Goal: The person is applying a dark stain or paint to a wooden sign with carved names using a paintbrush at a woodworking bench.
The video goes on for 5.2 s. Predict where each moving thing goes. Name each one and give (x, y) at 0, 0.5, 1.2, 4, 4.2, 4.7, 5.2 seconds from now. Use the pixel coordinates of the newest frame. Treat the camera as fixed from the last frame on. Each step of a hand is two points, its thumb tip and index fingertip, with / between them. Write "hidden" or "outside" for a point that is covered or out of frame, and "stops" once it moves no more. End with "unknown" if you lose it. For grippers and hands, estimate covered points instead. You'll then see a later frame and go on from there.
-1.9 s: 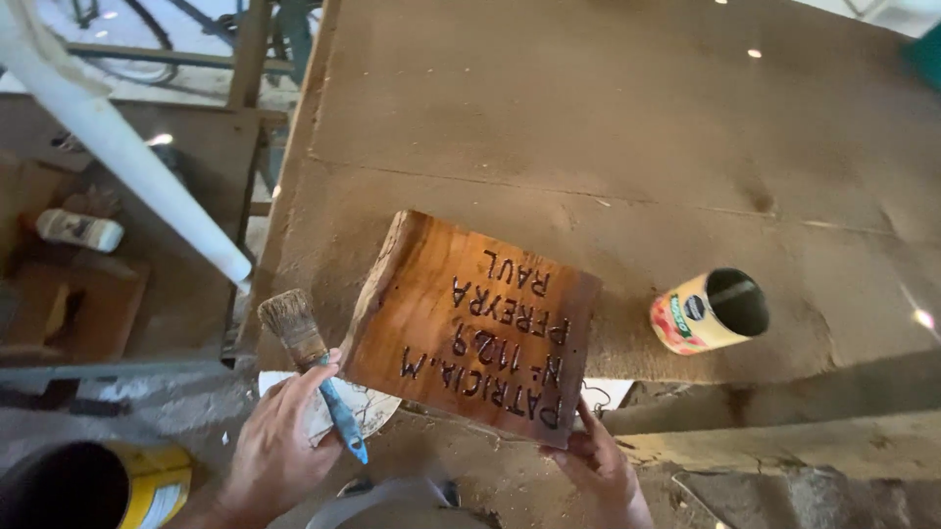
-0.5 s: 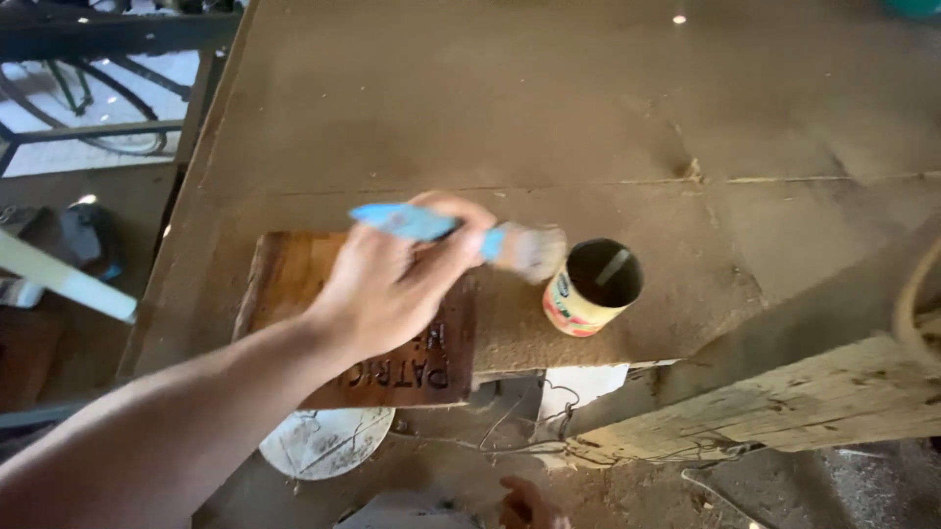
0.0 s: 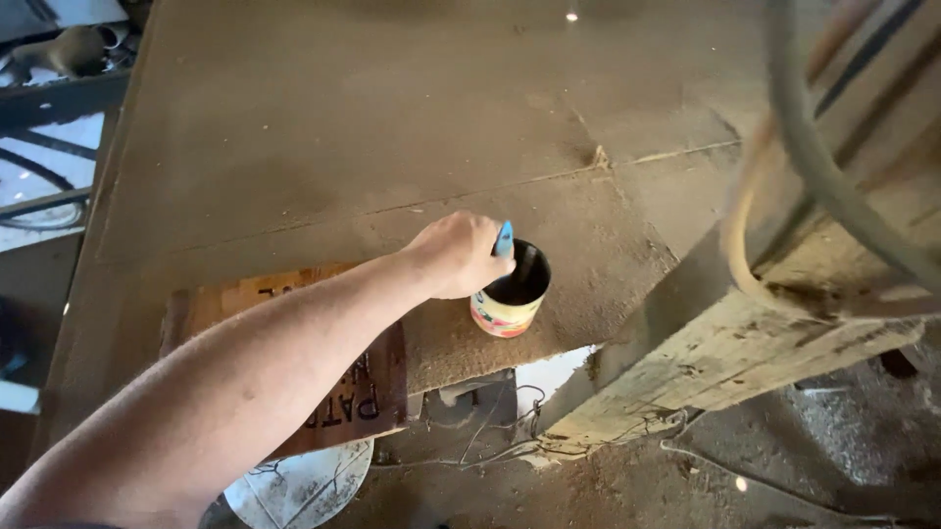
blue-handled paintbrush: (503, 253) (501, 262) (478, 264) outside outside stops
left hand: (509, 268)/(484, 272) (508, 273)/(513, 270) (478, 267)/(488, 257) outside outside outside outside

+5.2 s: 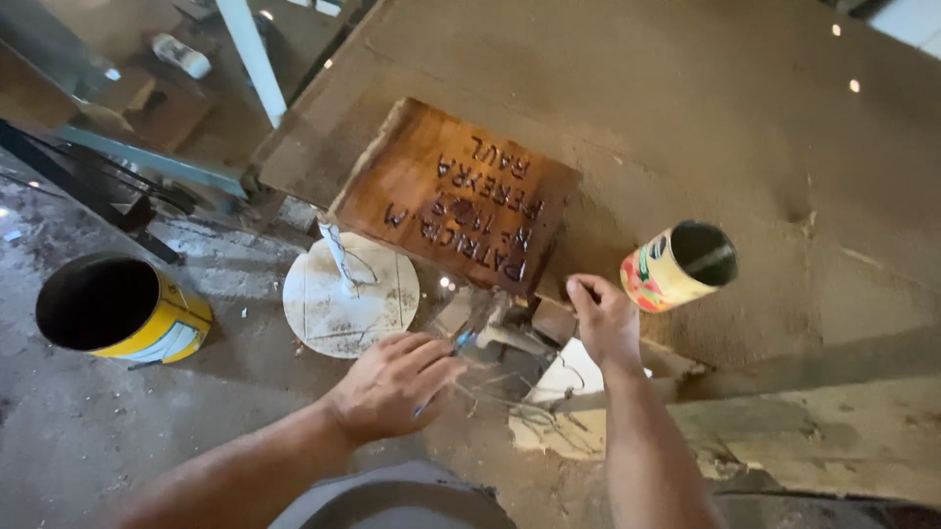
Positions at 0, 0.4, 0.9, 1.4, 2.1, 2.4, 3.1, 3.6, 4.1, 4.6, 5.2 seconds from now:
blue-handled paintbrush: (462, 344) (465, 345) (489, 360) (486, 343) (472, 358) (471, 362) (388, 331) (399, 308) (340, 358) (255, 279) (347, 226)
left hand: (457, 380)/(471, 367) (457, 380)/(477, 365) (471, 387)/(472, 391) (472, 376)/(480, 369) (471, 386)/(474, 382) (468, 395)/(474, 388) (402, 349)/(410, 341) (388, 334)/(410, 324) (336, 380)/(345, 368) (244, 287)/(254, 294) (323, 217)/(339, 233)
right hand: (572, 283)/(567, 283) (575, 283)/(567, 287) (577, 278)/(571, 284) (579, 274)/(572, 284) (582, 275)/(575, 286) (581, 278)/(571, 289) (583, 278)/(576, 287) (584, 278)/(577, 290) (579, 281)/(573, 285) (653, 295)/(673, 309) (628, 257)/(720, 238)

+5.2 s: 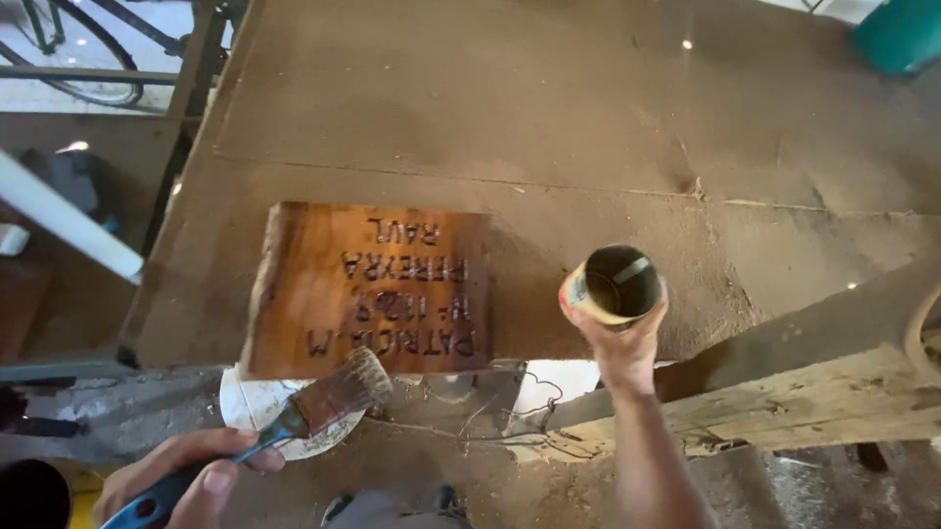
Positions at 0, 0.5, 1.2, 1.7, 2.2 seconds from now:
blue-handled paintbrush: (265, 438) (637, 319) (639, 302) (654, 288) (645, 292)
small tin can with tomato label: (612, 289) (604, 311) (603, 311) (611, 295) (612, 288)
left hand: (230, 451)/(258, 446) (664, 346)/(654, 324) (660, 304)/(646, 299) (659, 287)/(656, 284) (637, 306)/(649, 299)
right hand: (570, 313)/(647, 274) (581, 325)/(670, 294) (591, 318)/(671, 292) (593, 313)/(676, 286) (590, 309)/(670, 274)

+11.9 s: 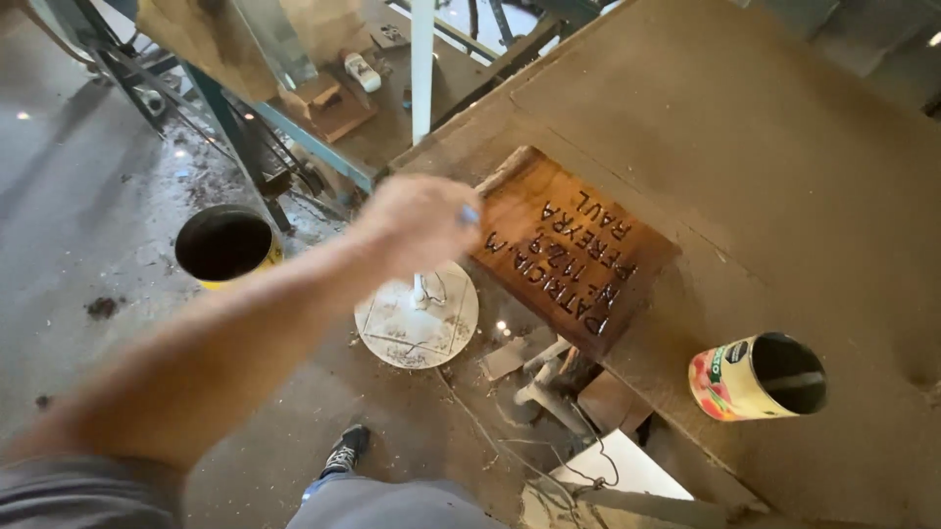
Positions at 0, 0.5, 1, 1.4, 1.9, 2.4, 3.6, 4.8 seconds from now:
blue-handled paintbrush: (469, 215) (489, 319) (418, 360) (392, 310) (394, 271) (449, 269) (504, 245) (431, 152)
left hand: (466, 225)/(484, 238) (484, 328)/(509, 326) (404, 391)/(425, 372) (351, 312)/(383, 300) (309, 272)/(329, 243) (283, 286)/(307, 282) (282, 298)/(300, 294) (263, 298)/(280, 297)

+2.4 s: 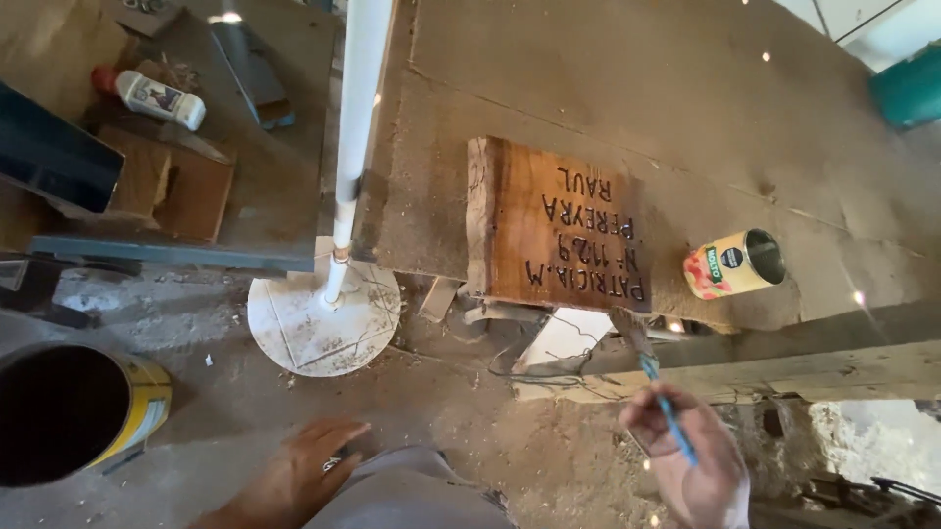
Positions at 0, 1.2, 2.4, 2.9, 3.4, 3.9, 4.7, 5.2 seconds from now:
blue-handled paintbrush: (654, 382) (638, 309) (550, 269) (592, 366) (551, 368) (553, 389) (646, 395) (508, 379)
left hand: (358, 459)/(366, 429) (325, 456)/(335, 433) (315, 477)/(322, 456) (334, 475)/(337, 452) (333, 460)/(338, 440) (308, 488)/(321, 471) (303, 481)/(300, 472) (300, 465)/(299, 463)
right hand: (684, 409)/(655, 394) (618, 300)/(609, 294) (556, 267)/(545, 281) (553, 336)/(536, 336) (549, 384)/(539, 373) (537, 387)/(531, 380) (624, 400)/(613, 391) (508, 406)/(491, 411)

